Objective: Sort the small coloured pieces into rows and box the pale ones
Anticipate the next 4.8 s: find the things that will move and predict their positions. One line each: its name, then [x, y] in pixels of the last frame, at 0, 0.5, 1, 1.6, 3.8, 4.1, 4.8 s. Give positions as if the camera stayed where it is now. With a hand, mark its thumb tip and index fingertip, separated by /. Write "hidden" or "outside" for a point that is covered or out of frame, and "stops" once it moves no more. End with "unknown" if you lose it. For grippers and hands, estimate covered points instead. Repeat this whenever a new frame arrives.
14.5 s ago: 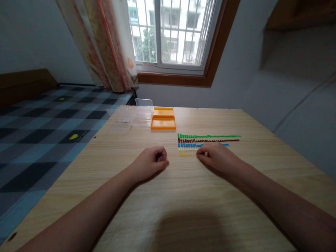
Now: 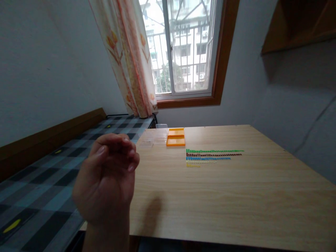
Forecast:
orange hinged plastic box: [176, 138] [176, 138] [176, 138] [176, 133] [203, 199] [203, 198] [203, 194]
left hand: [111, 145]/[119, 141] [159, 139]/[164, 138] [173, 150]/[172, 147] [178, 146]/[176, 142] unknown

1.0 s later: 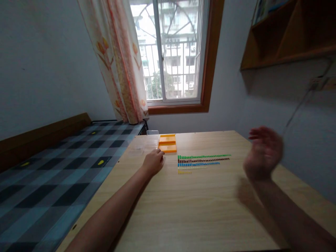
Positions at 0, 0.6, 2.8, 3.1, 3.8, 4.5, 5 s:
orange hinged plastic box: [167, 143] [169, 140] [197, 209] [196, 208] [196, 203] stops
left hand: [165, 158]/[164, 155] [170, 154]/[169, 150] unknown
right hand: [246, 140]/[252, 129] [206, 164]/[201, 159] [202, 180]/[196, 182] [200, 179]/[195, 182] [199, 177]/[195, 178] [206, 160]/[205, 164] [210, 157]/[210, 162]

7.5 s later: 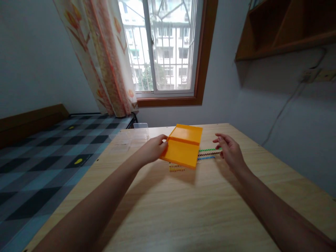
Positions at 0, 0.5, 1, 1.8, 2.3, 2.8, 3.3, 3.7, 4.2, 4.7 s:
orange hinged plastic box: [183, 143] [172, 140] [166, 138] stops
small clear plastic box with white label: [123, 145] [123, 145] [123, 145] [123, 145] [121, 140] [116, 125] [161, 158] [179, 191] [179, 198] [180, 198]
right hand: [218, 138]/[215, 136] [212, 146]/[207, 146] [210, 150]/[204, 150] [213, 150]/[209, 149] [213, 150]/[208, 149] [210, 152]/[205, 152] [199, 170]/[192, 168] [191, 206]/[192, 204] [192, 217]/[188, 208] [204, 186]/[204, 186]

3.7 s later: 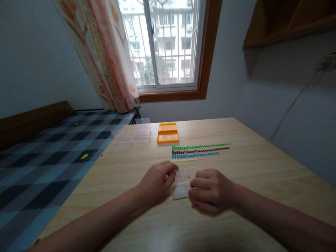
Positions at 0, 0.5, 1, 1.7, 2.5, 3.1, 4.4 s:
small clear plastic box with white label: [181, 187] [182, 194] [183, 194] [183, 194] [186, 193] [187, 192] [186, 197]
left hand: [173, 173]/[177, 175] [169, 173]/[174, 172] [170, 170]/[173, 170] [166, 172]/[168, 174] [178, 195]/[180, 199] [175, 200]/[179, 197] [184, 218]/[185, 191]
right hand: [194, 202]/[194, 200] [195, 212]/[191, 204] [207, 182]/[207, 182] [202, 196]/[200, 192] [196, 202]/[195, 204] [197, 201]/[199, 203] [191, 209]/[187, 208]

